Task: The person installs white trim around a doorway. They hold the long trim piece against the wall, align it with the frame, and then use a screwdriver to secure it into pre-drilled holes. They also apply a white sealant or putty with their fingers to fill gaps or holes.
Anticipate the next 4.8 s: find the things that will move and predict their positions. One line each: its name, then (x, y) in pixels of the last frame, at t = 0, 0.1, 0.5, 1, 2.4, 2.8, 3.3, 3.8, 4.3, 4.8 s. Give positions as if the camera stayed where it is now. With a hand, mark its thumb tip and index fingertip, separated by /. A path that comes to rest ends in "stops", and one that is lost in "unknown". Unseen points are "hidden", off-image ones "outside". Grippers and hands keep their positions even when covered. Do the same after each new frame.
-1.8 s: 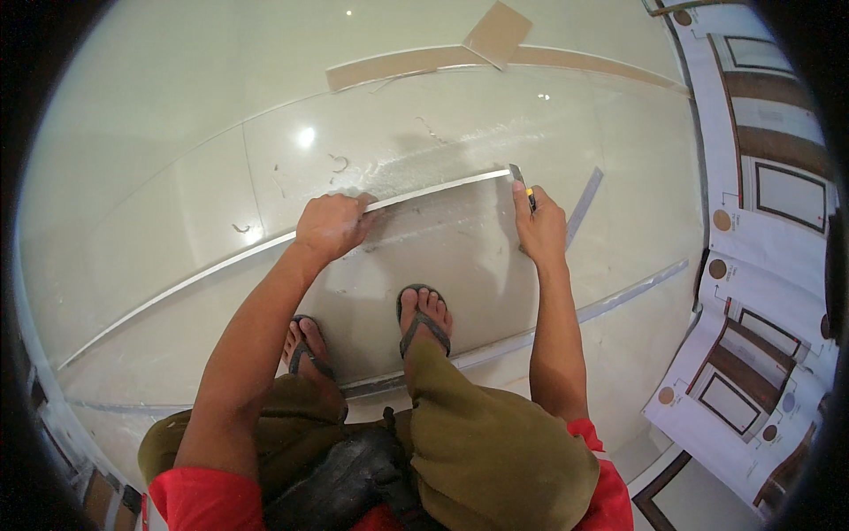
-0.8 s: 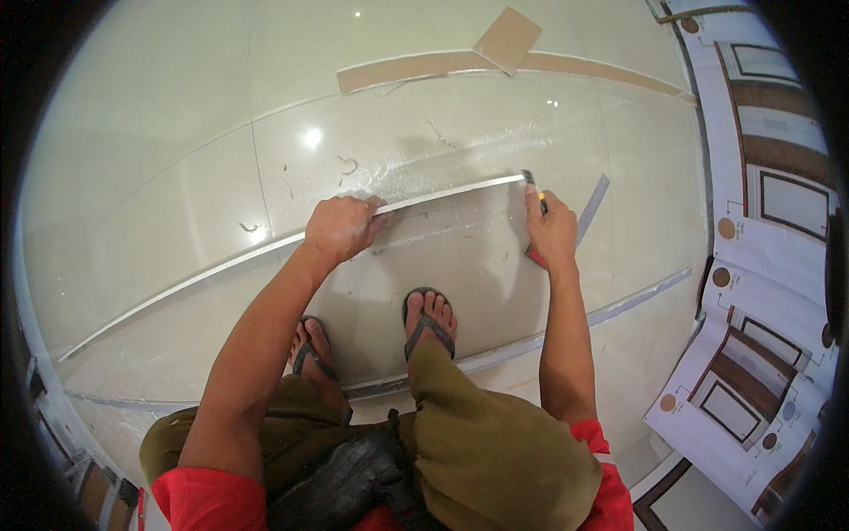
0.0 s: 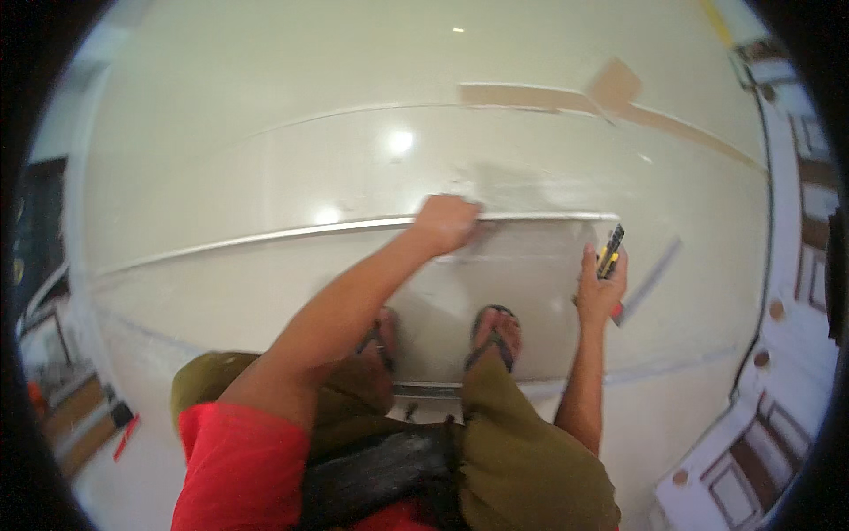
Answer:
long white trim board: (348, 226) (338, 226) (252, 242) (234, 261) hidden hidden hidden hidden hidden hidden
yellow and black utility knife: (610, 254) (580, 236) (586, 244) (649, 262) hidden hidden hidden hidden hidden hidden
left hand: (484, 230)/(469, 221) (476, 228)/(467, 227) (363, 247)/(360, 241) (221, 257)/(259, 243) unknown
right hand: (590, 249)/(610, 240) (566, 239)/(589, 212) (575, 242)/(590, 236) (624, 262)/(644, 252) unknown

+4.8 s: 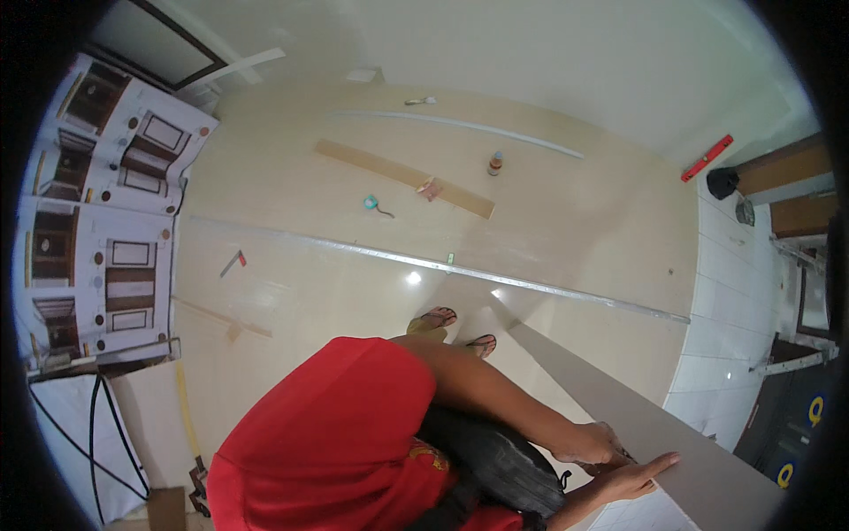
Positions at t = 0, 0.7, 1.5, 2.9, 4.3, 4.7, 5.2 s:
long white trim board: (637, 425) (683, 390) (680, 425) (537, 323) (804, 387) (787, 346) (782, 358)
yellow and black utility knife: (621, 455) (662, 428) (689, 362) (455, 197) hidden hidden hidden
left hand: (631, 471)/(625, 474) (676, 428)/(684, 427) (703, 367)/(687, 373) (434, 199)/(439, 192) (592, 147)/(584, 149) (665, 164)/(663, 162) (711, 211)/(707, 209)
right hand: (678, 454)/(668, 454) (725, 396)/(714, 394) (683, 440)/(683, 428) (598, 342)/(599, 362) (724, 345)/(712, 353) (725, 330)/(712, 340) (735, 349)/(726, 357)

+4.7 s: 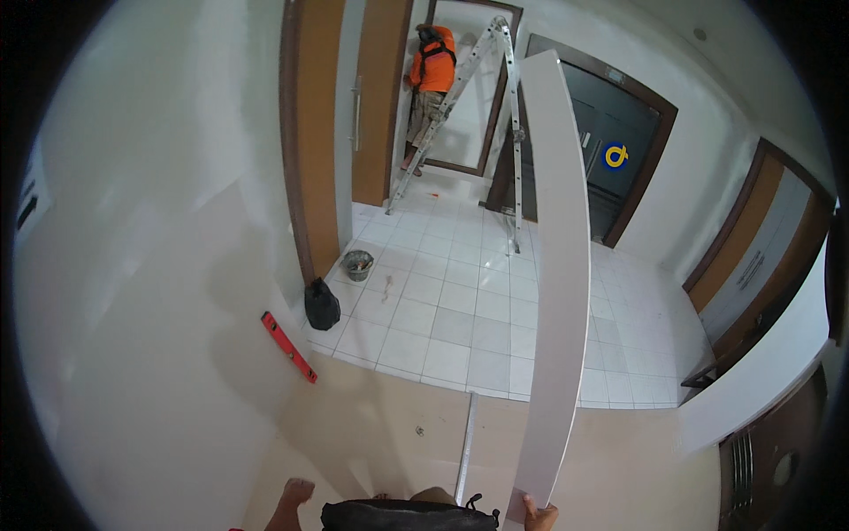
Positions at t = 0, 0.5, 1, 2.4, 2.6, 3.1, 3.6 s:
long white trim board: (560, 332) (554, 286) (554, 248) (594, 165) (595, 155) (577, 137) (557, 118)
left hand: (312, 493)/(310, 492) (367, 422)/(364, 425) (393, 355)/(390, 360) (510, 234)/(506, 237) (522, 204)/(521, 209) (516, 234)/(515, 240) (470, 141)/(466, 146)
right hand: (526, 497)/(532, 509) (542, 419)/(548, 430) (548, 374)/(553, 382) (594, 205)/(596, 210) (593, 191)/(595, 194) (577, 155)/(579, 156) (556, 126)/(558, 128)

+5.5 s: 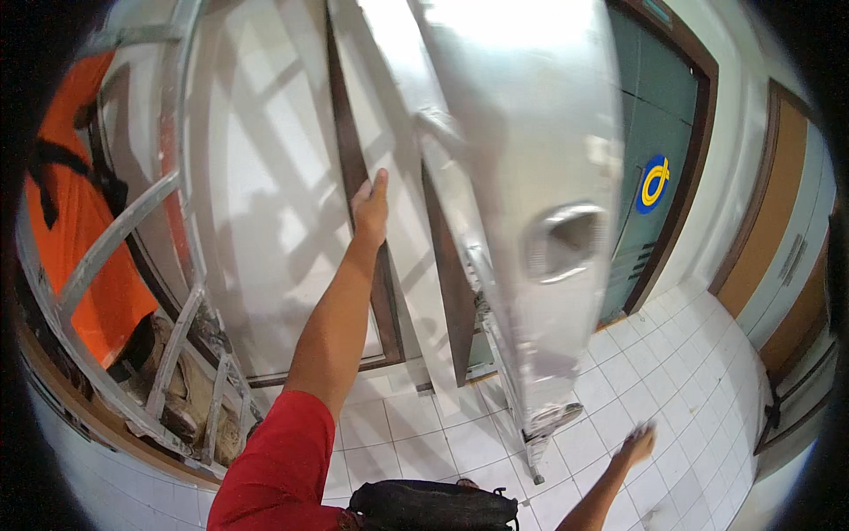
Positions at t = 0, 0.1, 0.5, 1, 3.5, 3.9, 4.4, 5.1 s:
long white trim board: (398, 186) (419, 176) (385, 184) (389, 195) (391, 177) (406, 120) (405, 90) (401, 74)
left hand: (378, 168)/(374, 174) (385, 167)/(385, 173) (371, 174)/(384, 189) (380, 160)/(376, 174) (382, 121)/(379, 103) (391, 130)/(378, 107) (387, 126)/(386, 102) (385, 126)/(389, 99)
right hand: (645, 425)/(644, 420) (610, 484)/(607, 486) (494, 499)/(506, 501) (403, 304)/(441, 278) (386, 178)/(423, 153) (393, 184)/(431, 161) (394, 184)/(426, 162) (399, 203)/(428, 188)

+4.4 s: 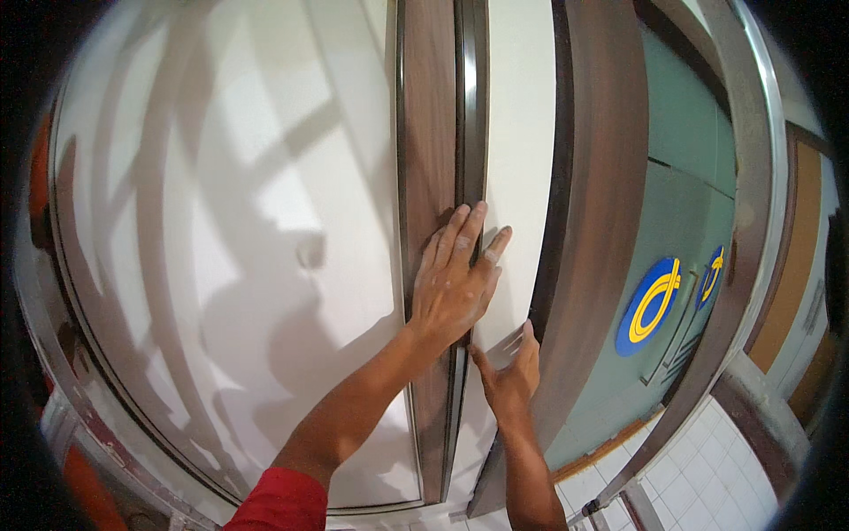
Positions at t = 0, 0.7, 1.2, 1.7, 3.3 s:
long white trim board: (519, 206) (504, 173) (528, 139) (503, 114) (496, 382)
left hand: (492, 268)/(504, 229) (485, 264)/(497, 218) (536, 234)/(541, 183) (530, 203)/(535, 162) (515, 315)/(533, 265)
right hand: (477, 350)/(530, 322) (473, 368)/(517, 350) (487, 367)/(523, 349) (459, 350)/(494, 332) (463, 451)/(504, 436)

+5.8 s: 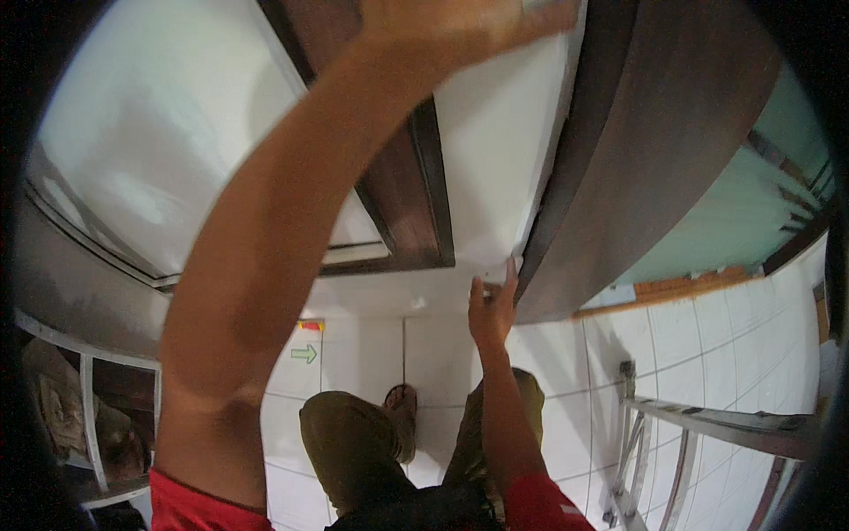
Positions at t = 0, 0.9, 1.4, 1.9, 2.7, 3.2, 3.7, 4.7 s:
long white trim board: (504, 119) hidden (523, 78) (478, 181) (477, 170) (376, 167) (367, 135) (334, 91)
red and yellow screwdriver: (309, 325) (309, 325) (309, 325) (309, 325) (386, 360) (346, 369) (312, 416) (375, 304)
right hand: (476, 281)/(512, 264) (454, 241)/(497, 193) (460, 209)/(494, 165) (467, 197)/(499, 159) (460, 168)/(499, 130) (370, 188)/(371, 138) (363, 155)/(367, 122) (343, 136)/(328, 108)

